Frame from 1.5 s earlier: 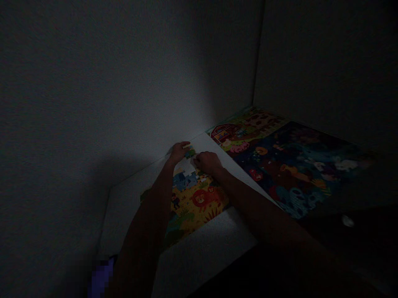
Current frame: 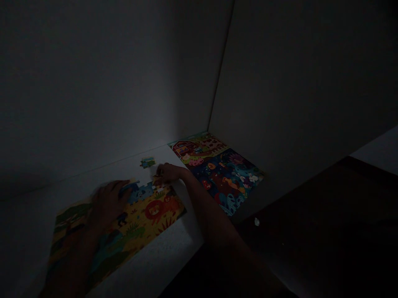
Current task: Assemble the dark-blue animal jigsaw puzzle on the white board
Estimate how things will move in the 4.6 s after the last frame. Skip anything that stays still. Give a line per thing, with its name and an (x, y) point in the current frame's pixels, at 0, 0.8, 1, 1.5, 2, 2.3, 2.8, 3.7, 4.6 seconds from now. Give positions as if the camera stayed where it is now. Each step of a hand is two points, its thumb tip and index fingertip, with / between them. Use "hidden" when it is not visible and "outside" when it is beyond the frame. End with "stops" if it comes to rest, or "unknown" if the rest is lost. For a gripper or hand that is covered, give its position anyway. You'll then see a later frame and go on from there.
yellow and green patterned puzzle piece: (159, 180) (160, 180) (155, 172) (149, 162) (147, 162) stops
right hand: (155, 188)/(157, 177) (155, 175)/(158, 176) (157, 166)/(160, 168) (152, 157)/(154, 152) (149, 159)/(152, 154) (148, 159)/(151, 155) (148, 161)/(150, 158) (153, 179)/(151, 179) (153, 179)/(149, 178)

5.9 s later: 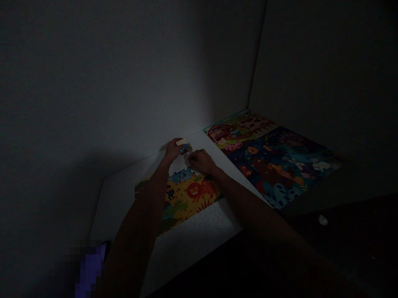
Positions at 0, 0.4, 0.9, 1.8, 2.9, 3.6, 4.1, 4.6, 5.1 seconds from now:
yellow and red patterned puzzle piece: hidden hidden hidden hidden (203, 176) (200, 163) (182, 147) stops
left hand: (183, 146)/(183, 140) (185, 147)/(183, 144) (176, 169)/(177, 165) (172, 178)/(176, 173) (179, 181)/(181, 175) (193, 191)/(188, 174) (192, 191)/(187, 175) (191, 188)/(188, 174) (185, 182)/(185, 172)
right hand: (190, 161)/(188, 161) (190, 160)/(188, 162) (190, 161)/(188, 161) (193, 171)/(201, 169) (196, 172)/(200, 172) (195, 157)/(197, 156) (184, 142)/(190, 143) (185, 144)/(188, 145) (189, 147)/(189, 148)

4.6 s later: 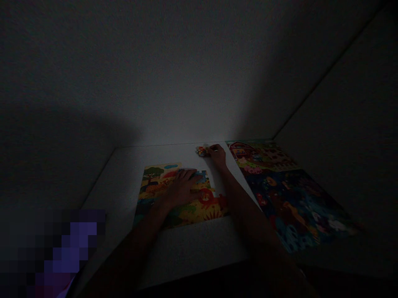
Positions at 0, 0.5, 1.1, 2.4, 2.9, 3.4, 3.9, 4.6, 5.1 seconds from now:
light-blue elephant puzzle piece: (202, 177) (202, 177) (202, 177) (199, 174) (200, 166) (208, 147) (203, 150) stops
left hand: (202, 192)/(202, 177) (197, 184)/(200, 174) (198, 183)/(200, 171) (198, 181)/(202, 167) (199, 169)/(198, 160) (210, 146)/(211, 141) (203, 148)/(203, 143) (152, 212)/(147, 199) (156, 217)/(141, 205)
right hand: (207, 148)/(208, 149) (212, 152)/(211, 153) (216, 172)/(211, 169) (214, 171)/(209, 170) (214, 171)/(209, 170) (213, 169)/(208, 169) (212, 169)/(208, 168) (215, 172)/(210, 170) (223, 193)/(228, 183)

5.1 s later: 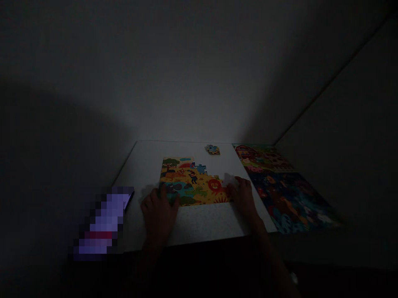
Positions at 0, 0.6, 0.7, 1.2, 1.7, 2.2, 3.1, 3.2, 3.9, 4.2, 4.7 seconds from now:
teal and orange corner puzzle piece: hidden (163, 199) (162, 199) (163, 199) (165, 204) (171, 195) (216, 145) (216, 145) (213, 148) stops
left hand: (175, 197)/(163, 187) (165, 195)/(162, 184) (164, 196)/(162, 185) (164, 197)/(166, 190) (166, 197)/(164, 191) (177, 194)/(175, 185) (217, 145)/(216, 141) (217, 144)/(216, 140) (209, 147)/(210, 145) (181, 164)/(183, 162) (176, 168)/(174, 161)
right hand: (230, 184)/(234, 177) (223, 191)/(228, 184) (223, 191)/(228, 184) (225, 190)/(229, 185) (225, 190)/(228, 185) (225, 189)/(227, 184) (226, 189)/(228, 185) (226, 189)/(228, 185) (225, 189)/(227, 185) (226, 189)/(228, 184) (226, 193)/(235, 188)

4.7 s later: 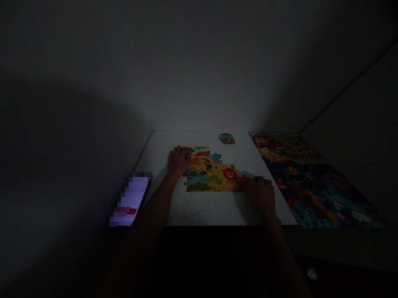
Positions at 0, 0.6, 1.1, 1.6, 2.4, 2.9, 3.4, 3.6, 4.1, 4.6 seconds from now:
yellow and red corner puzzle piece: (240, 183) (244, 182) (245, 181) (245, 178) (232, 134) (228, 137) stops
right hand: (241, 182)/(250, 178) (239, 182)/(252, 179) (240, 180)/(248, 174) (244, 176)/(247, 175) (232, 131)/(238, 131) (228, 133)/(233, 133) (229, 134)/(232, 136) (232, 134)/(233, 135) (224, 151)/(224, 153) (223, 155)/(222, 155)

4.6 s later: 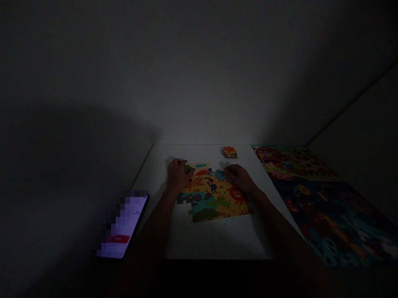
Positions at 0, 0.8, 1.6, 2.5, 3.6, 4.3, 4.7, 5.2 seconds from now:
green tree corner puzzle piece: (187, 169) (183, 165) (227, 149) (230, 152) stops
red lion face puzzle piece: (237, 193) (237, 193) (237, 193) (237, 193) (240, 194) (238, 181) (236, 178) (240, 155)
left hand: (191, 170)/(186, 161) (189, 164)/(186, 155) (232, 151)/(230, 143) (232, 146)/(227, 140) (202, 170)/(202, 161) stops
right hand: (226, 172)/(225, 171) (232, 187)/(231, 180) (230, 192)/(231, 181) (230, 190)/(230, 178) (233, 189)/(234, 183) (239, 174)/(240, 172) (236, 172)/(238, 170) (244, 154)/(249, 157)

